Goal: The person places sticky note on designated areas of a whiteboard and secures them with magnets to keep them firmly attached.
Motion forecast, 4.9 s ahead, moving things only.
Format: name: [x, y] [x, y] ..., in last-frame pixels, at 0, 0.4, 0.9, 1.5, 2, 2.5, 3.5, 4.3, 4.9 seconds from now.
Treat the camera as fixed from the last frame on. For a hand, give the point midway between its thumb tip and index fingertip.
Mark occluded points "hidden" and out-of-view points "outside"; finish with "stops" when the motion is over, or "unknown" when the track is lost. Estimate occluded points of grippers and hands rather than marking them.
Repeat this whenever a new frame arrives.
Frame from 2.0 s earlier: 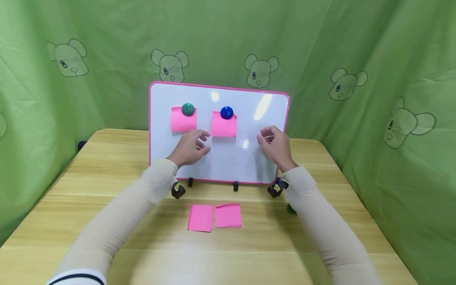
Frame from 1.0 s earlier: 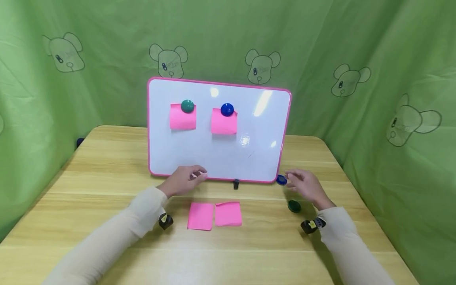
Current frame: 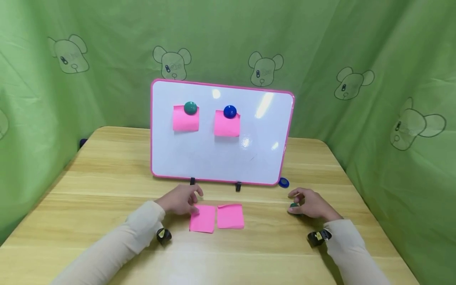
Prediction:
pink sticky note: [203, 219] [203, 219] [196, 222] [196, 211] [198, 203] [202, 193] [221, 175] [230, 166] [238, 161]
green round magnet: [296, 207] [296, 207] [299, 206] [303, 204] [302, 199] [299, 191] [293, 173] [291, 163] [289, 154]
left hand: [212, 204] [212, 206] [208, 204] [211, 194] [215, 192] [216, 185] [230, 173] [239, 165] [245, 157]
right hand: [298, 203] [298, 204] [303, 200] [309, 199] [307, 193] [306, 185] [302, 170] [301, 159] [300, 151]

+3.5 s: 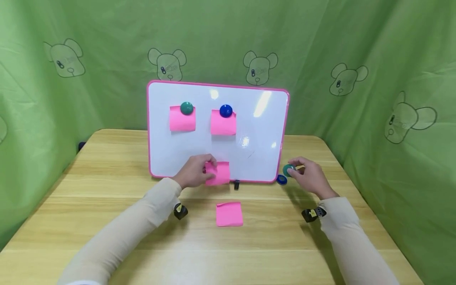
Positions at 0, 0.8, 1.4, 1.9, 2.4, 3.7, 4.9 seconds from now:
pink sticky note: [218, 173] [227, 164] [235, 159] [242, 153] [250, 146] [262, 129] [262, 128]
green round magnet: [289, 170] [287, 160] [285, 151] [284, 145] [283, 139] [274, 122] [266, 115]
left hand: [227, 171] [236, 163] [242, 156] [248, 152] [256, 144] [268, 128] [265, 127]
right hand: [299, 167] [297, 156] [296, 148] [295, 142] [295, 137] [287, 119] [279, 113]

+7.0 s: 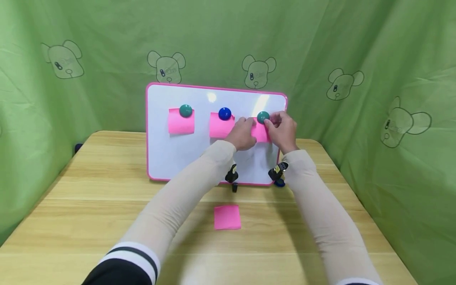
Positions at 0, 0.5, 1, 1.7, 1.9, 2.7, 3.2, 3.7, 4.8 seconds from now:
pink sticky note: [227, 218] [227, 218] [227, 218] [227, 218] [227, 218] [227, 218] [229, 220] [221, 218] [215, 203]
blue round magnet: [279, 183] [279, 183] [279, 183] [279, 183] [279, 183] [279, 183] [279, 184] [279, 181] [283, 172]
left hand: [266, 131] [265, 136] [263, 147] [244, 175] [241, 183] [239, 199] [233, 207] [229, 205] [224, 188]
right hand: [279, 119] [283, 124] [288, 133] [292, 153] [290, 161] [286, 173] [285, 178] [287, 178] [288, 170]

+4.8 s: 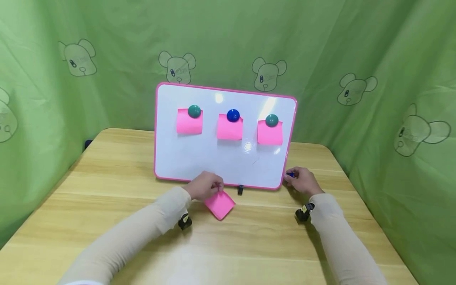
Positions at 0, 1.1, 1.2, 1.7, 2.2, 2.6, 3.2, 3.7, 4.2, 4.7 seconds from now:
pink sticky note: [220, 204] [217, 186] [216, 183] [210, 174] [203, 169] [197, 164] [190, 161] stops
blue round magnet: [290, 176] [291, 169] [292, 167] [295, 160] [289, 156] [275, 155] [254, 155] [244, 155] [232, 154] [218, 154]
left hand: [230, 190] [225, 181] [224, 178] [218, 168] [212, 163] [205, 161] [197, 159] stops
right hand: [295, 174] [301, 167] [303, 164] [307, 157] [301, 153] [285, 156] [265, 153] [255, 155] [244, 153] [231, 153]

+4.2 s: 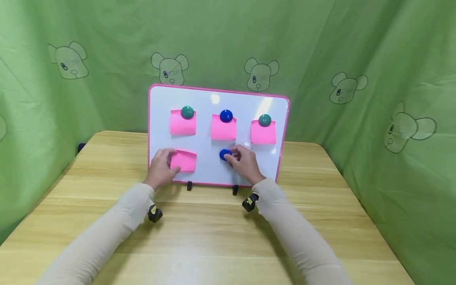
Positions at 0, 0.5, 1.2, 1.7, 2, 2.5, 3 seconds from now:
blue round magnet: [225, 154] [212, 154] [196, 152] [186, 151] stops
right hand: [237, 153] [225, 153] [209, 152] [200, 150] [199, 149] [200, 148] [203, 149]

